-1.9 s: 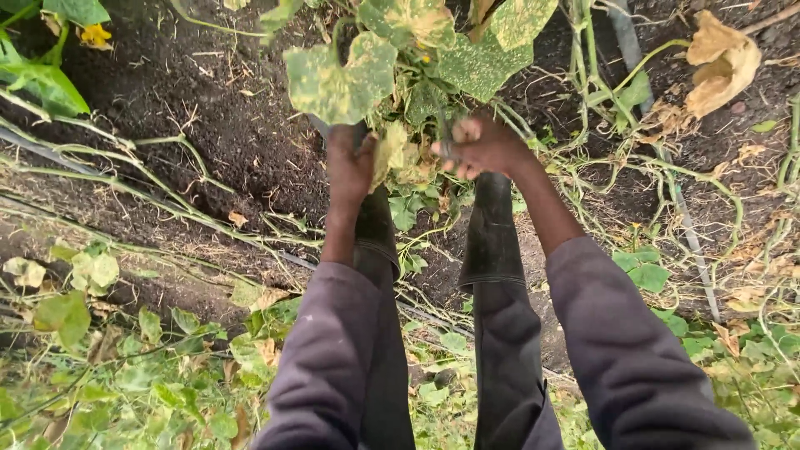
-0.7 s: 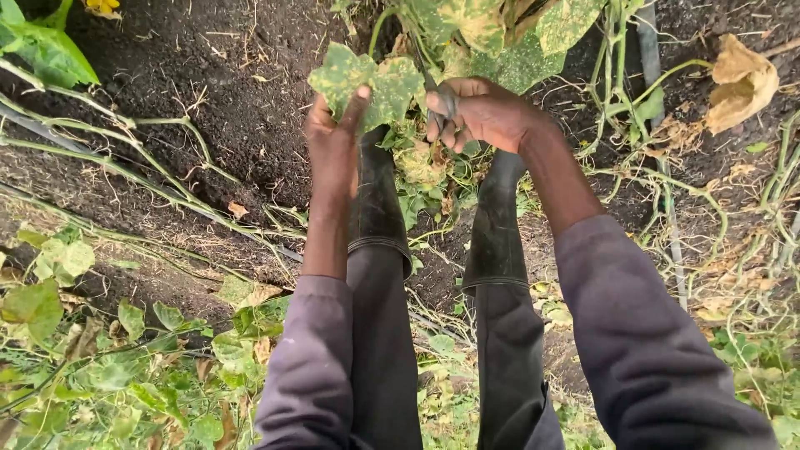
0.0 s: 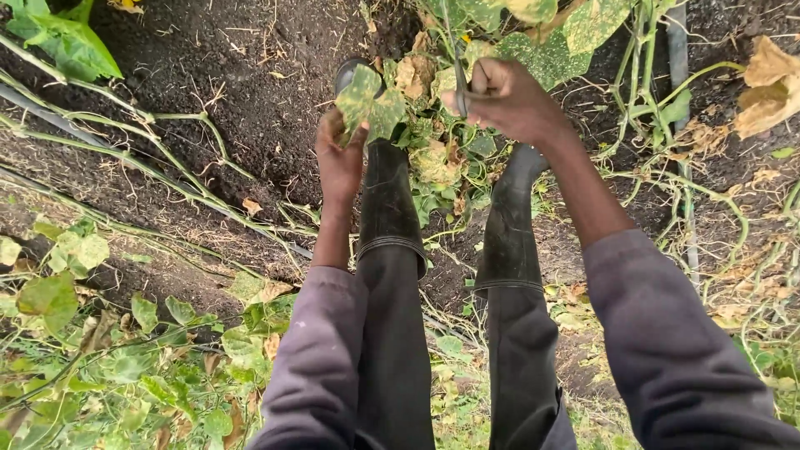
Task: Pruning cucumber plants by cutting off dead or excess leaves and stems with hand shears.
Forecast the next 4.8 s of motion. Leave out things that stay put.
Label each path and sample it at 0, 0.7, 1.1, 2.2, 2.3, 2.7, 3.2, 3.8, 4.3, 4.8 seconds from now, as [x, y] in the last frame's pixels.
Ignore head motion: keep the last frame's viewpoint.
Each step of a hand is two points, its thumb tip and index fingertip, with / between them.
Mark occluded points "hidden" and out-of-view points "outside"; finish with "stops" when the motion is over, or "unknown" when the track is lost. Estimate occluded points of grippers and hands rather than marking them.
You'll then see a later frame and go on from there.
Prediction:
metal hand shears: [459, 77] [377, 35] [363, 34] [493, 54] [497, 60] [524, 93] [600, 115] [588, 106] [567, 68] [574, 48]
lobed green leaf with yellow spots: [370, 105] [347, 62] stops
ragged pale yellow leaf: hidden hidden [325, 42] [304, 78] stops
small yellow-green leaf: hidden hidden hidden hidden [501, 15] [422, 142] [433, 91] stops
left hand: [366, 126]/[348, 107] outside [324, 71]/[307, 45] [499, 12]/outside [487, 22]/outside [412, 171]/[398, 157] outside outside [537, 17]/outside outside
right hand: [449, 96]/[482, 101] [357, 56]/[391, 70] [358, 59]/[371, 63] [477, 78]/[500, 73] [487, 82]/[501, 89] [508, 116]/[526, 127] [584, 140]/[614, 156] [559, 132]/[597, 149] [553, 90]/[575, 98] [563, 71]/[586, 82]

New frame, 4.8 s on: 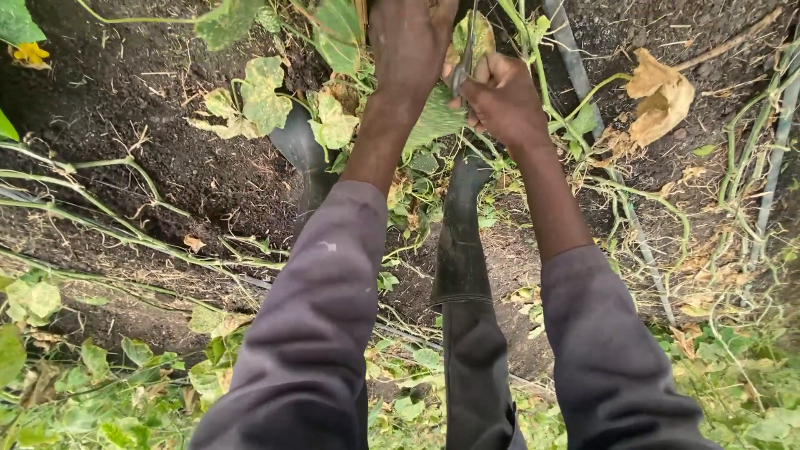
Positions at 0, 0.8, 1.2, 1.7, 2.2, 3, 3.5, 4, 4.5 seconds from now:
metal hand shears: [465, 63] [418, 12] [422, 41] [439, 28] [443, 40] [450, 64] [449, 45] [454, 47] [467, 26]
large dry tan leaf: hidden [369, 17] [323, 7] [346, 65] [361, 57] [319, 59] [350, 74] [389, 83] [427, 27]
left hand: outside [369, 57]/[352, 35] [306, 48]/[322, 39] [298, 61]/[307, 14] [289, 54]/[291, 23] [251, 42]/[247, 42] [290, 47]/[276, 47] [363, 53]/[345, 33] [433, 16]/[416, 9]
right hand: [462, 84]/[480, 95] [392, 2]/[407, 14] [400, 69]/[431, 83] [436, 40]/[451, 48] [444, 108]/[453, 86] [456, 70]/[454, 85] [439, 61]/[464, 58] [442, 62]/[492, 51] [436, 30]/[471, 34]

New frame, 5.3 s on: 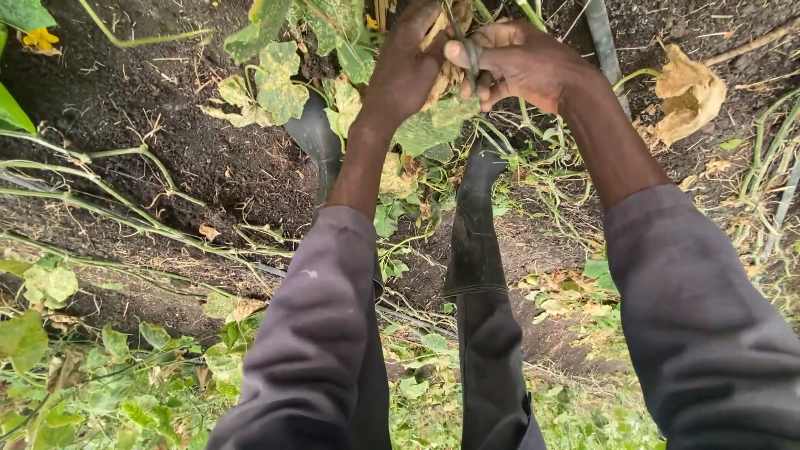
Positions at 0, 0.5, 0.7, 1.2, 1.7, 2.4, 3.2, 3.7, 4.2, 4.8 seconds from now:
metal hand shears: [466, 50] [480, 104] [466, 79] [484, 63] [516, 130] [507, 143] [515, 95] [524, 109] [533, 116] [579, 182]
large dry tan leaf: [444, 63] [429, 71] [428, 69] [435, 92] [460, 133] [438, 117] [421, 89] [501, 78] [475, 111] hidden
left hand: [448, 31]/[440, 2] [433, 57]/[421, 22] [435, 60]/[422, 25] [443, 82]/[428, 47] [476, 131]/[463, 121] [437, 82]/[429, 94] [396, 48]/[403, 63] [502, 78]/[503, 61] [478, 75]/[476, 93] [566, 98]/[590, 98]
right hand: [455, 58]/[471, 67] [469, 124]/[506, 131] [467, 82]/[493, 94] [475, 77]/[514, 81] [513, 159]/[520, 164] [494, 152]/[503, 166] [497, 112]/[529, 119] [512, 123]/[537, 130] [519, 127]/[551, 139] [559, 195]/[585, 208]

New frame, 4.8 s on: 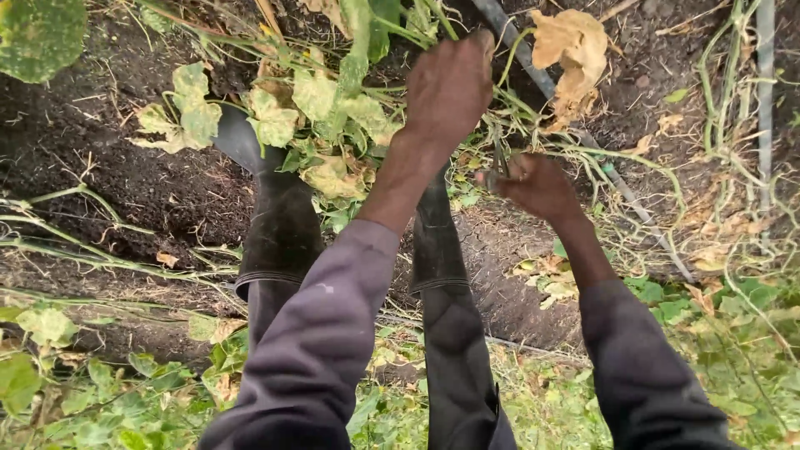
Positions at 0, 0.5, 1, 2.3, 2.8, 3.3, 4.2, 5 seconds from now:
metal hand shears: [500, 160] [494, 153] [483, 185] [493, 239] [458, 207] [452, 197] [359, 92] [346, 82]
large dry tan leaf: hidden hidden hidden [378, 280] hidden hidden [343, 174] [343, 174]
curled dry tan leaf: [570, 56] [590, 98] [577, 92] [439, 275] [382, 203] [375, 204] [358, 206] [358, 206]
broad green speckled leaf: [371, 25] [371, 25] [371, 25] [348, 160] [333, 183] [407, 201] stops
small withered brown leaf: [325, 13] [325, 13] [325, 13] [325, 13] [325, 13] [325, 13] [328, 86] [298, 116]
left hand: [459, 75]/[484, 70] [511, 89]/[502, 89] [476, 124]/[485, 112] [416, 262]/[416, 265] [395, 266]/[394, 247] [395, 179]/[395, 165] [309, 73]/[318, 86] [309, 113]/[320, 107]
right hand: [481, 177]/[512, 187] [482, 167]/[505, 172] [465, 200]/[491, 215] [484, 239]/[496, 258] [445, 212]/[454, 223] [441, 209]/[455, 226] [363, 112]/[377, 121] [344, 98]/[371, 112]

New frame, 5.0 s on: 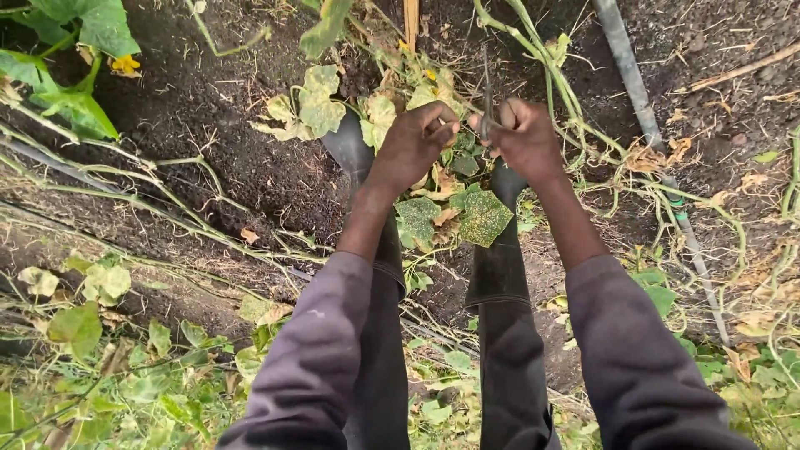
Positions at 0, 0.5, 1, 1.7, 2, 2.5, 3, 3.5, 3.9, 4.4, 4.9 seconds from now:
metal hand shears: [488, 106] [489, 173] [452, 152] [425, 79] [432, 55] [443, 74] [411, 61] [395, 153] [317, 76] [400, 166] [451, 242]
small withered brown leaf: [440, 129] [428, 147] [428, 147] [428, 147] [428, 147] hidden hidden hidden hidden hidden hidden
shriveled brown leaf: hidden hidden hidden [407, 38] [397, 45] [417, 117] [454, 223] [417, 209] stops
broad pale yellow-green leaf: hidden hidden hidden hidden hidden hidden hidden hidden hidden [301, 161] [405, 177]
left hand: [453, 128]/[464, 124] outside outside [393, 32]/[393, 43] [373, 27]/[380, 45] [413, 60]/[406, 97] [461, 186]/[466, 220] [307, 24]/outside [282, 53]/[247, 46] [304, 209]/[293, 174] outside
right hand: [481, 119]/[504, 134] [475, 185]/[496, 198] [450, 169]/[461, 181] [410, 102]/[465, 98] [416, 67]/[428, 45] [438, 88]/[467, 93] [401, 78]/[436, 83] [383, 180]/[419, 186] [309, 79]/[341, 62] [397, 198]/[411, 216] [450, 265]/[465, 272]

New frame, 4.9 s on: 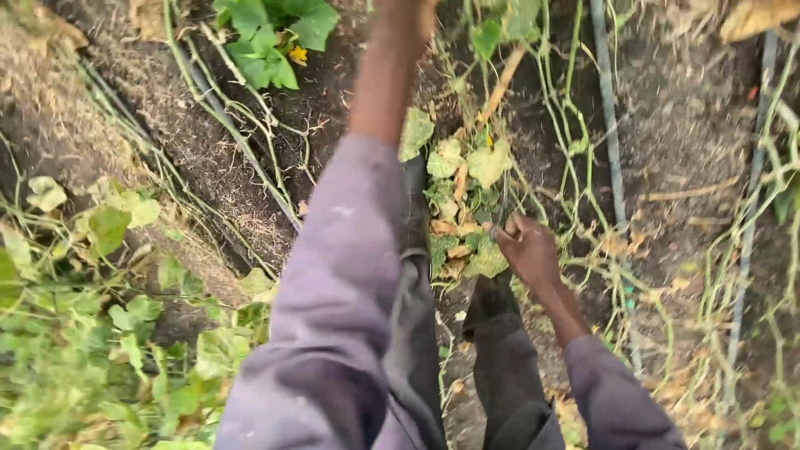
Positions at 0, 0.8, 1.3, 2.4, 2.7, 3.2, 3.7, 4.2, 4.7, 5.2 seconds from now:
metal hand shears: [502, 215] [344, 172] hidden hidden [403, 140] [455, 166] [483, 180] [406, 196] [415, 189] [392, 184]
yellow mottled leaf: hidden hidden hidden [195, 227] [195, 227] [195, 227] [195, 227] [221, 205] [179, 185] [193, 208]
left hand: outside [382, 111]/[368, 85] [345, 154]/[347, 126] [404, 197]/[406, 162] [425, 198]/[424, 181] [456, 234]/[463, 224] [473, 263]/[453, 195] [414, 202]/[423, 212] [380, 186]/[394, 204] [385, 193]/[392, 216]
right hand: [497, 231]/[505, 241] [340, 189]/[355, 198] outside [432, 166]/[465, 136] [364, 156]/[410, 119] [453, 144]/[456, 166] [471, 183]/[483, 180] [390, 212]/[398, 203] [407, 201]/[417, 202] [385, 175]/[395, 193]

